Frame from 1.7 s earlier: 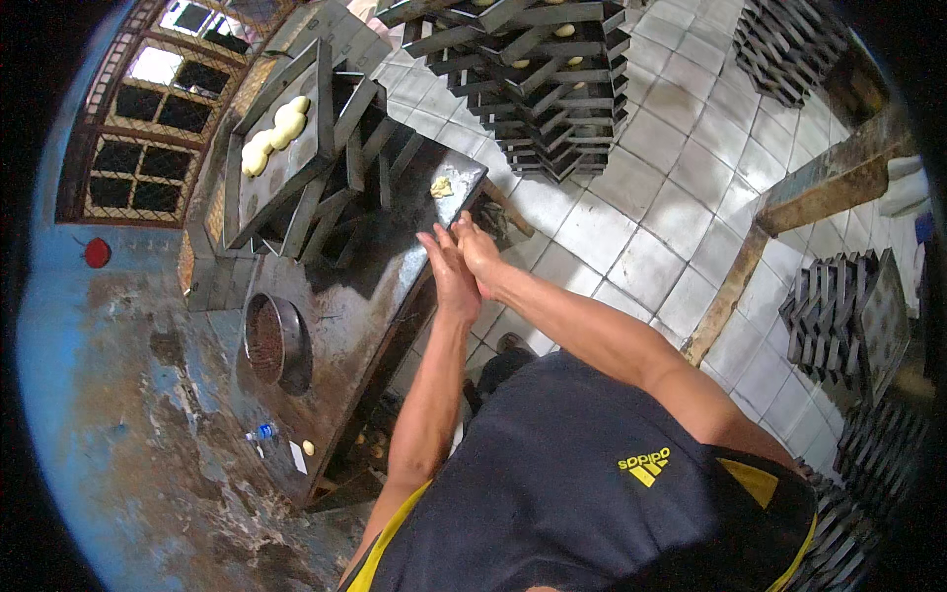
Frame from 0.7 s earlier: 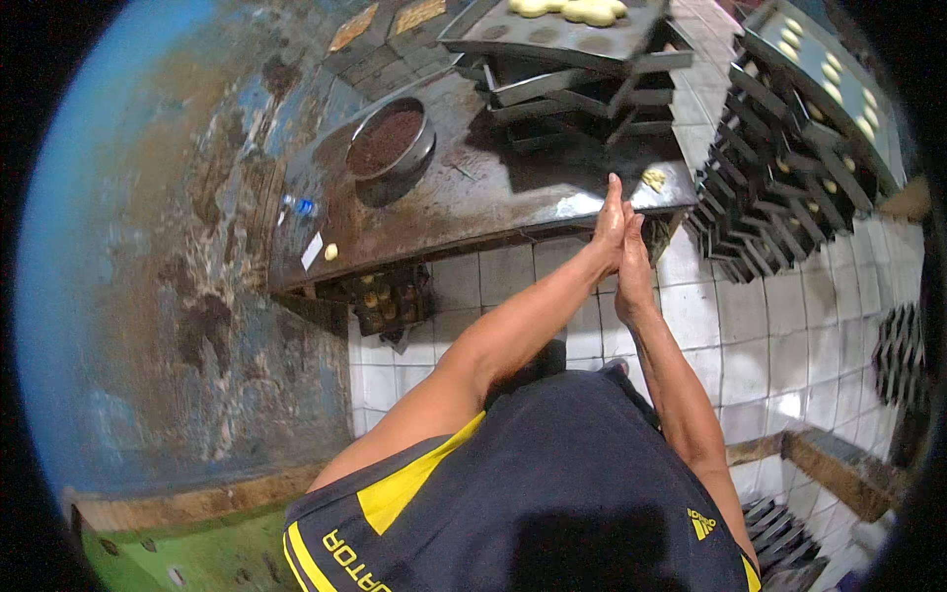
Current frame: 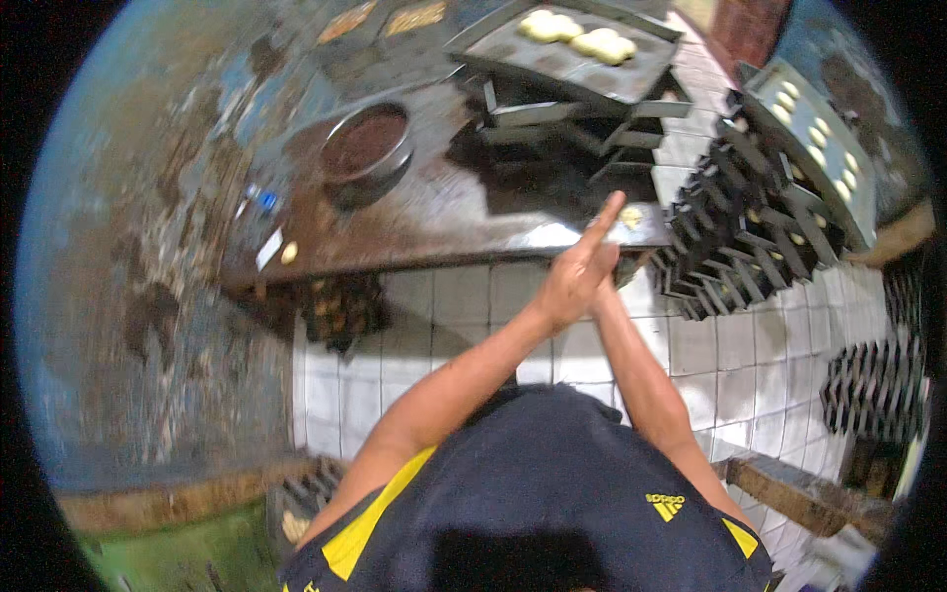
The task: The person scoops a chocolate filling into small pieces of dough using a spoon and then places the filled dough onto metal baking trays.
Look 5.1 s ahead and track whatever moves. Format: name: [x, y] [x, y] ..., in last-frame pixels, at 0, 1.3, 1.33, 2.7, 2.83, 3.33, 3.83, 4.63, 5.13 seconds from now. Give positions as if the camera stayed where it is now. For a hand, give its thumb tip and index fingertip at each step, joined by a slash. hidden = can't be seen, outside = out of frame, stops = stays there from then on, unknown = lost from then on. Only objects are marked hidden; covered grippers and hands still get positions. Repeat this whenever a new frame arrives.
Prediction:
pale dough ball: hidden [641, 1] [635, 2] [361, 191] [352, 187] [332, 177] [399, 117] [503, 147] [565, 172]
small metal spoon: [450, 175] [450, 175] [450, 175] [440, 180] [404, 158] [393, 159] [448, 145] [473, 159] [473, 159]
left hand: [601, 256]/[605, 209] [590, 31]/[585, 19] [589, 29]/[589, 20] [370, 197]/[360, 180] [359, 195]/[351, 175] [343, 177]/[334, 172] [410, 127]/[405, 114] [525, 144]/[529, 135] [576, 167]/[582, 149]
right hand: [597, 220]/[587, 211] [651, 5]/[662, 2] [643, 13]/[652, 8] [436, 179]/[443, 180] [405, 153]/[409, 154] [389, 147]/[392, 153] [440, 145]/[439, 137] [529, 153]/[539, 150] [587, 164]/[597, 148]

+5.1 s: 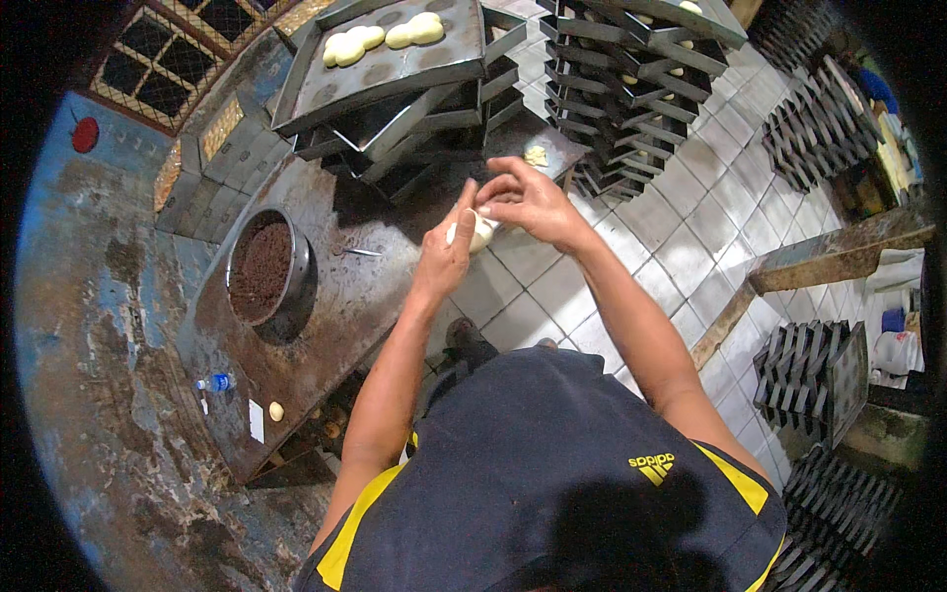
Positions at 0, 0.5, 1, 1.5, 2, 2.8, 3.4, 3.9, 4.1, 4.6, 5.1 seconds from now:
pale dough ball: [473, 231] [443, 149] [363, 80] [368, 73] stops
pale dough ball: [426, 22] [426, 22] [426, 22] [426, 22] outside [424, 264] [260, 345] [236, 368] [224, 361] [232, 367] [261, 339]
small metal spoon: [357, 250] [357, 250] [357, 250] [357, 250] [357, 250] [357, 250] [357, 250] [379, 295] [382, 291] [302, 278] [286, 291]
left hand: [479, 215]/[465, 185] [419, 146]/[444, 129] [317, 122]/[315, 108] [360, 69]/[354, 46] [432, 24]/[432, 20] [438, 267]/[434, 260] [269, 336]/[252, 332] [237, 347]/[212, 360] [220, 342]/[211, 347] [231, 348]/[213, 358] [268, 329]/[252, 330]
right hand: [487, 202]/[482, 174] [432, 162]/[441, 145] [367, 84]/[361, 66] [399, 11]/[403, 21] outside [427, 260]/[422, 252] [373, 254]/[377, 250] [381, 314]/[399, 310] [382, 299]/[399, 296] [302, 272]/[309, 269] [274, 283]/[281, 285]

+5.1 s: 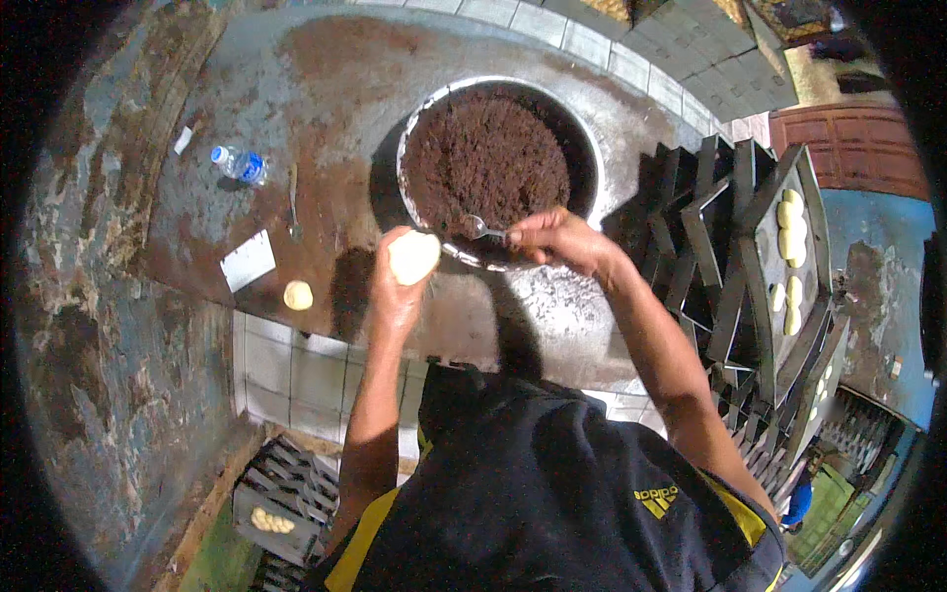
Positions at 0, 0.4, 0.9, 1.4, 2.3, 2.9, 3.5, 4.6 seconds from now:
pale dough ball: [413, 258] [507, 208] [628, 366] [651, 444] [679, 422] [712, 462] [813, 278] [839, 382]
small metal spoon: [490, 231] [544, 270] [581, 302] [612, 332] [612, 332] [612, 332] [612, 332] hidden
left hand: [437, 260]/[411, 228] [513, 227]/[513, 193] [623, 363]/[633, 345] [648, 458]/[667, 427] [688, 424]/[697, 380] [731, 465]/[737, 434] [730, 333]/[738, 307] [757, 429]/[762, 410]
right hand: [513, 236]/[511, 244] [566, 304]/[569, 286] [638, 395]/[662, 377] [656, 450]/[676, 426] [693, 412]/[696, 402] [716, 459]/[711, 443] [809, 274]/[817, 276] [798, 430]/[802, 428]

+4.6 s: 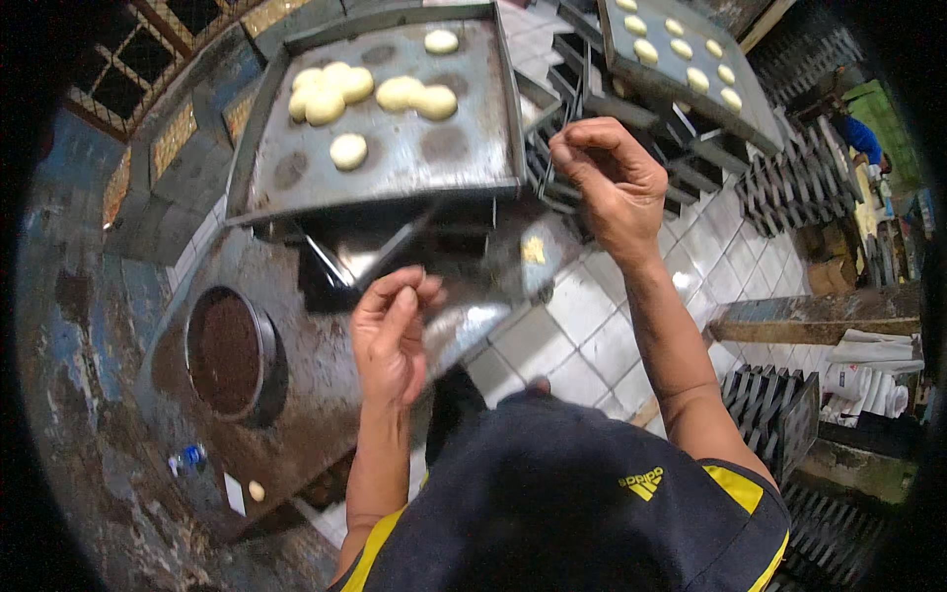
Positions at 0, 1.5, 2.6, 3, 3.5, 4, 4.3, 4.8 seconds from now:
left hand: [401, 297]/[413, 257] [734, 248]/[723, 256] [850, 228]/[842, 226] [851, 256]/[846, 257] [874, 328]/[872, 326] [891, 324]/[889, 325] [896, 327]/[894, 327] [895, 300]/[896, 291]
right hand: [561, 149]/[565, 137] [693, 364]/[687, 368] [788, 269]/[783, 273] [815, 297]/[810, 298] [841, 364]/[838, 364] [854, 374]/[852, 374] [863, 366]/[860, 367] [869, 346]/[868, 348]

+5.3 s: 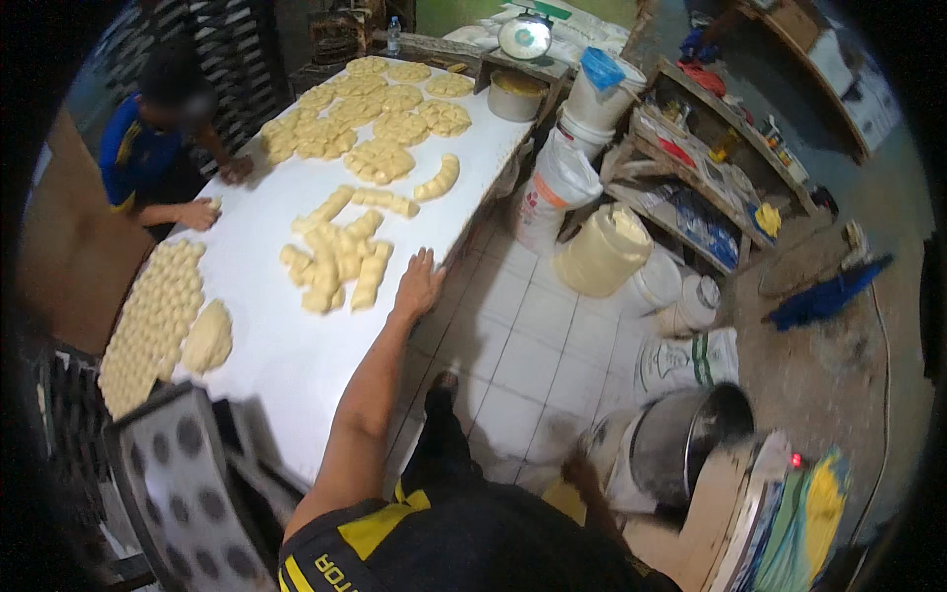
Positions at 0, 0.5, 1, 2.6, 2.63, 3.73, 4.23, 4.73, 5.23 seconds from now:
small yellow lump of margarine: hidden hidden hidden [473, 307] [466, 322] outside outside [118, 554] [78, 492]
left hand: [441, 277]/[425, 255] [501, 193]/[492, 175] [499, 149]/[488, 135] [534, 411]/[532, 422] [540, 422]/[538, 433] unknown
right hand: [568, 464]/[564, 467] [593, 389]/[592, 387] [571, 170]/[569, 175] [461, 299]/[460, 306] [452, 318]/[451, 325] outside [188, 590]/[191, 591] [113, 548]/[116, 550] [74, 489]/[78, 489]

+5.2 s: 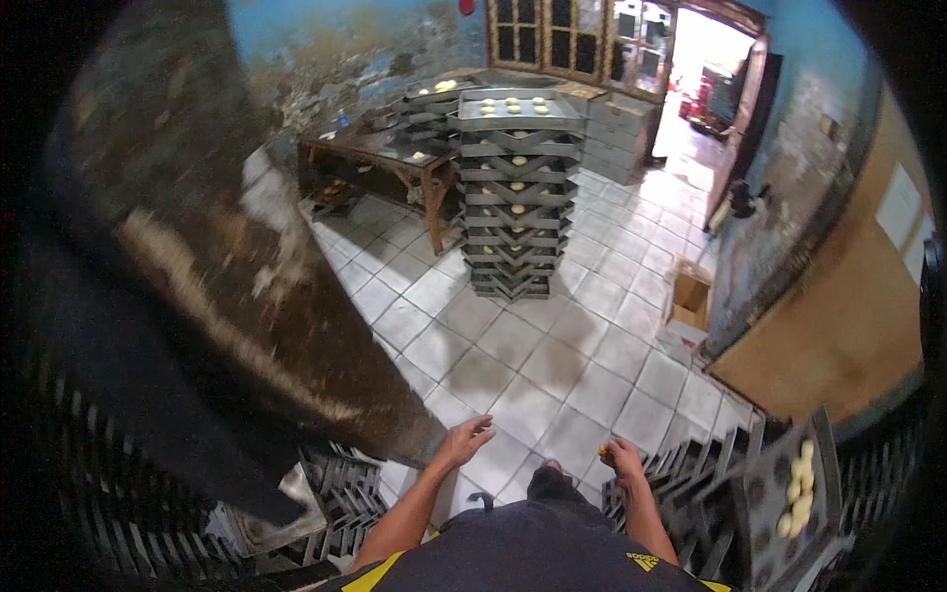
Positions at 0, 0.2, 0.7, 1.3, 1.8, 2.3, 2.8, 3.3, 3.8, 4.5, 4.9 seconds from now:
small yellow lump of margarine: [602, 451] [561, 363] [462, 254] [367, 189] [355, 152] [349, 132] stops
left hand: [490, 436]/[486, 421] [482, 382]/[476, 373] [374, 271]/[367, 272] [304, 217]/[300, 221] [296, 164]/[294, 166] [303, 174]/[302, 179] [313, 144]/[314, 144] [344, 103]/[357, 106] [358, 89]/[371, 89] [398, 76]/[406, 76] [410, 83]/[417, 82]
right hand: [607, 440]/[602, 441] [561, 352]/[560, 354] [461, 247]/[462, 253] [367, 184]/[368, 188] [358, 150]/[359, 150] [352, 131]/[355, 129] [357, 133]/[361, 129] [345, 107]/[356, 103] [358, 99]/[368, 93] [438, 96]/[439, 91] [409, 118]/[417, 117]

